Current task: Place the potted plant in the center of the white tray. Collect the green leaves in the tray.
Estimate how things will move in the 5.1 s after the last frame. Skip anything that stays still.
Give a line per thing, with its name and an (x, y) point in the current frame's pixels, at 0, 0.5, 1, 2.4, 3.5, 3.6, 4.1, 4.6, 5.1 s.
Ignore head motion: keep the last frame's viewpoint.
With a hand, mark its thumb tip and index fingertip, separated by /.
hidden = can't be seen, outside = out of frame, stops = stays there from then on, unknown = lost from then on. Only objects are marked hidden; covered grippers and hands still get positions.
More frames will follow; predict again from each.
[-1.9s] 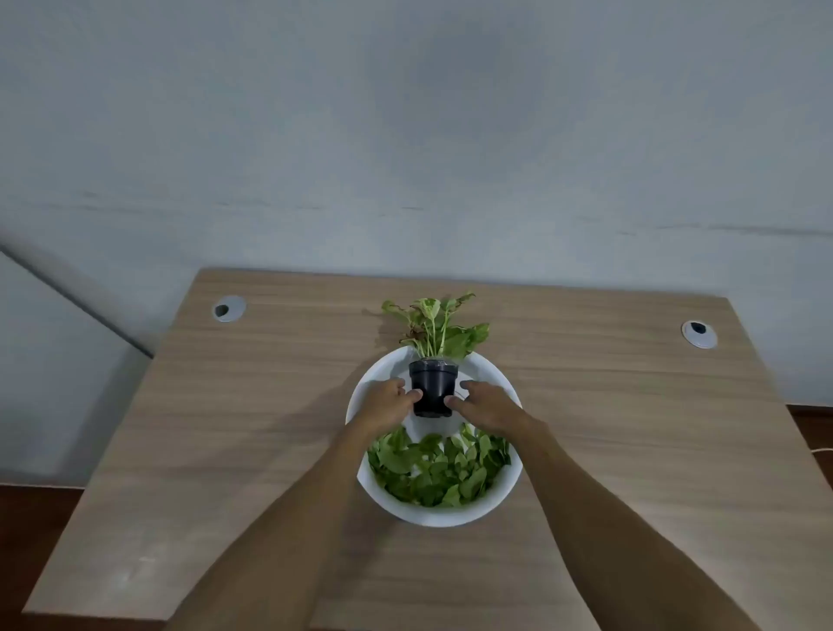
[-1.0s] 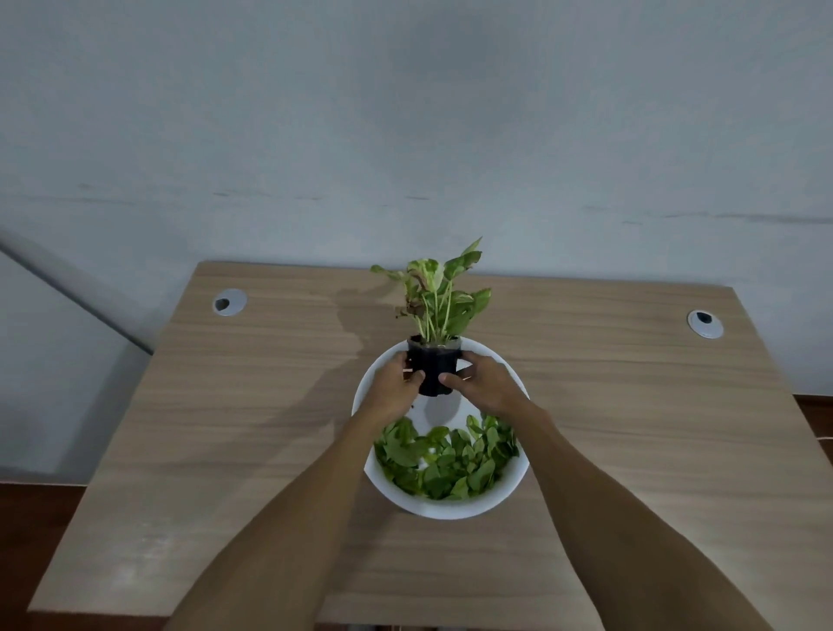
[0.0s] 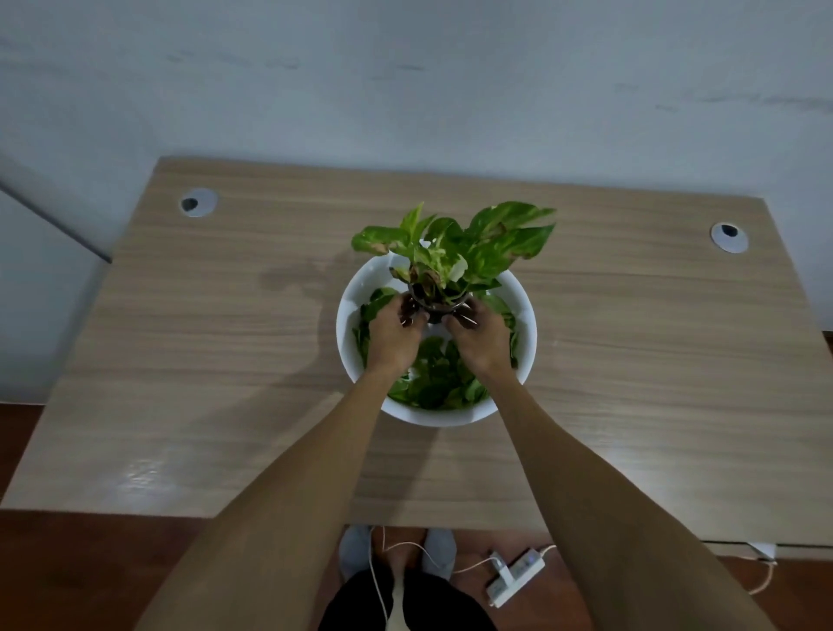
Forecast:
potted plant in black pot: (440, 273) (443, 295) stops
pile of green leaves: (437, 373) (435, 372) (433, 374) (432, 394) (417, 396) (417, 394) (435, 394) (459, 396) (426, 406)
left hand: (422, 312)/(421, 300) (379, 318)/(396, 294) (384, 339)/(391, 308) (411, 364)/(398, 345) (350, 363)/(347, 327) (346, 365)/(352, 334) (343, 368)/(345, 347) stops
right hand: (449, 317)/(450, 299) (504, 311)/(490, 299) (477, 335)/(479, 312) (466, 383)/(462, 387) (423, 388)/(419, 367) (404, 385)/(397, 355) (420, 423)/(394, 390) (414, 430)/(384, 392) (434, 410)/(429, 377)

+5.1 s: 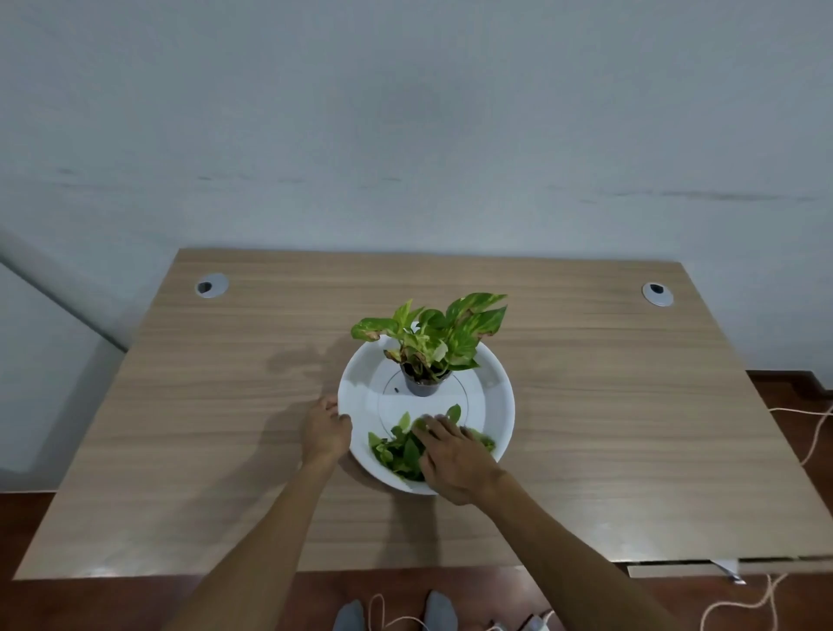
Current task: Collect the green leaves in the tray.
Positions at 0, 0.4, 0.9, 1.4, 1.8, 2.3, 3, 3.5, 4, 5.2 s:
pile of green leaves: (416, 451) (427, 450) (413, 448) (430, 451) (434, 451) (426, 458) (426, 461) (429, 475) (435, 469) (430, 478)
left hand: (343, 419)/(344, 404) (393, 422)/(391, 381) (388, 437)/(394, 407) (397, 436)/(391, 402) (420, 441)/(405, 441) (399, 443)/(405, 453) (397, 431)/(392, 421) (420, 456)/(419, 463) (433, 495)/(417, 441) (422, 498)/(415, 477)
right hand: (423, 453)/(418, 425) (454, 421)/(452, 390) (423, 435)/(419, 405) (451, 415)/(447, 396) (444, 440)/(444, 428) (439, 434)/(434, 444) (447, 434)/(449, 416) (430, 453)/(424, 453) (445, 484)/(438, 445) (435, 462)/(434, 470)

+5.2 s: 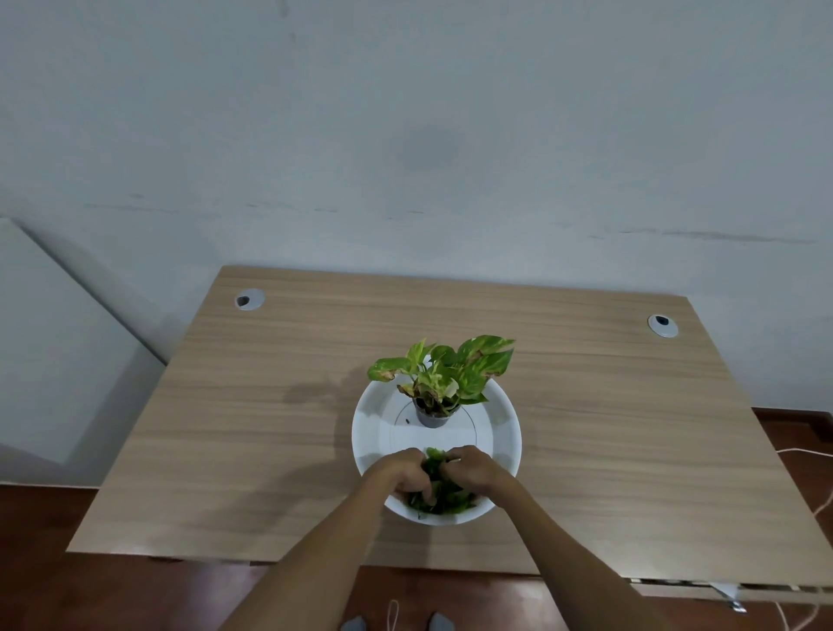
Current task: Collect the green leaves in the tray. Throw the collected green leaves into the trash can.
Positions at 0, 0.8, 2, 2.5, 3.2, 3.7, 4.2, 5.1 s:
pile of green leaves: (440, 485) (430, 483) (431, 455) (427, 472) (394, 456) (282, 445) (152, 464) (174, 487)
left hand: (432, 502)/(425, 484) (419, 493)/(421, 471) (420, 462)/(425, 452) (420, 481)/(429, 469) (367, 466)/(373, 454) (216, 465)/(226, 454) (63, 488)/(75, 474) (110, 487)/(115, 480)
right hand: (445, 470)/(444, 478) (434, 490)/(438, 484) (438, 459)/(435, 457) (437, 473)/(434, 469) (385, 465)/(385, 460) (229, 460)/(233, 454) (80, 476)/(90, 469) (115, 474)/(118, 473)

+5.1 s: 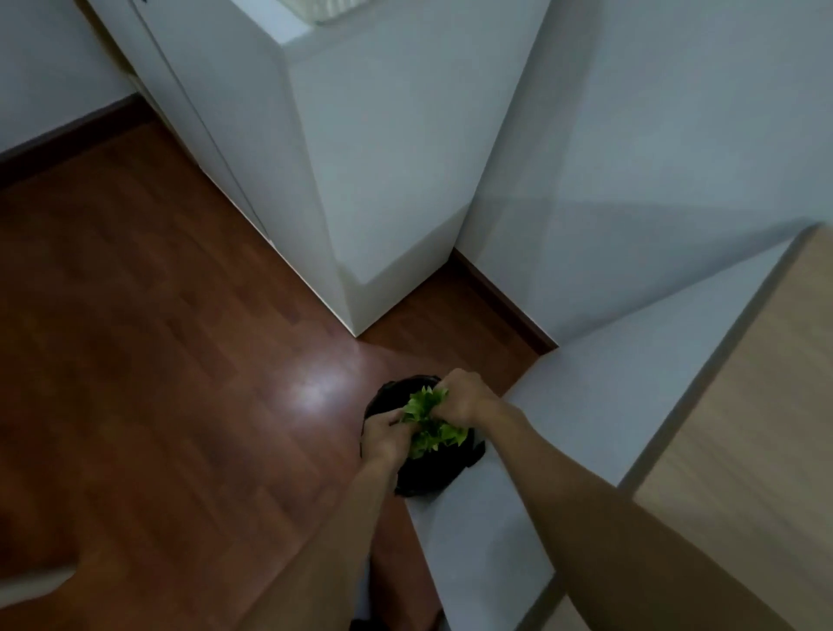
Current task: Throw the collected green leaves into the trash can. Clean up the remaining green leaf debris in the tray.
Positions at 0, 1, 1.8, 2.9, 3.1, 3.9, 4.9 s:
pile of green leaves: (431, 422) (421, 429) (422, 443) (422, 443) hidden hidden hidden
left hand: (419, 425)/(424, 415) (409, 436)/(405, 416) (406, 417)/(392, 413) (594, 521)/(565, 508) outside/(783, 615) outside outside
right hand: (432, 412)/(438, 416) (441, 409)/(431, 401) (432, 395)/(436, 388) (665, 552)/(632, 485) outside outside outside

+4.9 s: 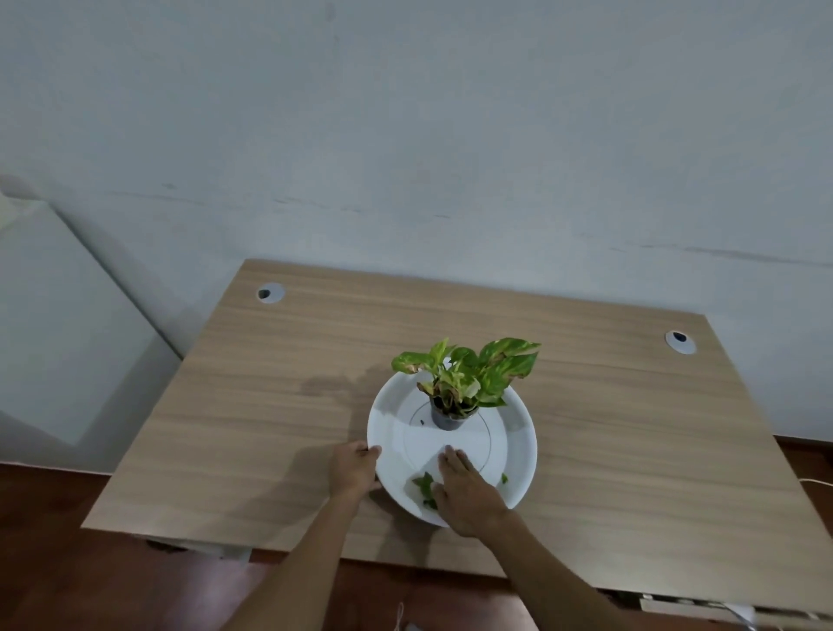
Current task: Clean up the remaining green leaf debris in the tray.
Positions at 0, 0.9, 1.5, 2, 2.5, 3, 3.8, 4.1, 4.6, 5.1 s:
small clump of leaf scraps: (426, 489) (428, 493) (429, 496) (432, 497) (432, 497) (428, 493) (425, 490) (441, 501) (448, 501) (454, 498)
right hand: (438, 478)/(444, 445) (405, 469)/(414, 436) (442, 488)/(461, 453) (479, 479)/(486, 466) (490, 467)/(473, 472) (464, 494)/(447, 507) (446, 483)/(419, 472) (465, 508)/(433, 498) (455, 512)/(448, 481) (451, 504)/(449, 485)

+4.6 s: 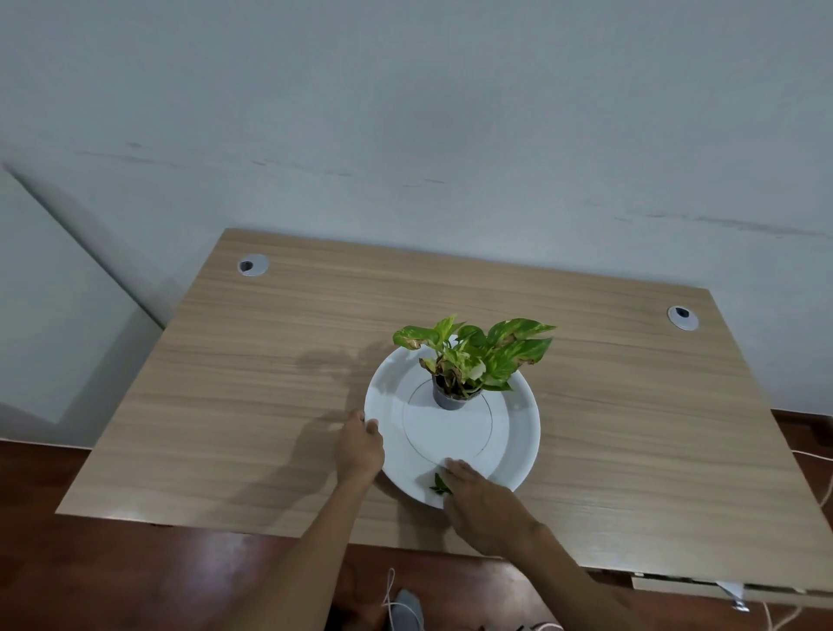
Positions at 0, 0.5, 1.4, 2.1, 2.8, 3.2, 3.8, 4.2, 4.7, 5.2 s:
small clump of leaf scraps: (440, 484) (445, 480) (441, 488) (387, 434) (383, 442) (364, 455) (364, 458) (364, 455) (374, 451) (376, 448)
green leaf fragment: hidden hidden hidden (434, 488) (434, 488) (434, 488) (437, 489) (445, 489) (414, 438) (381, 440)
left hand: (370, 420)/(372, 426) (371, 421)/(374, 431) (370, 422)/(373, 434) (372, 413)/(398, 397) (380, 417)/(395, 403) (357, 428)/(376, 410) (363, 431)/(381, 414) (362, 430)/(382, 414) (373, 424)/(397, 408) (373, 417)/(399, 401)
right hand: (446, 494)/(440, 461) (443, 485)/(441, 465) (444, 482)/(435, 483) (401, 426)/(389, 421) (411, 419)/(373, 403) (440, 445)/(414, 438) (452, 478)/(425, 472) (450, 483)/(440, 491) (420, 440)/(412, 440) (387, 433)/(368, 425)

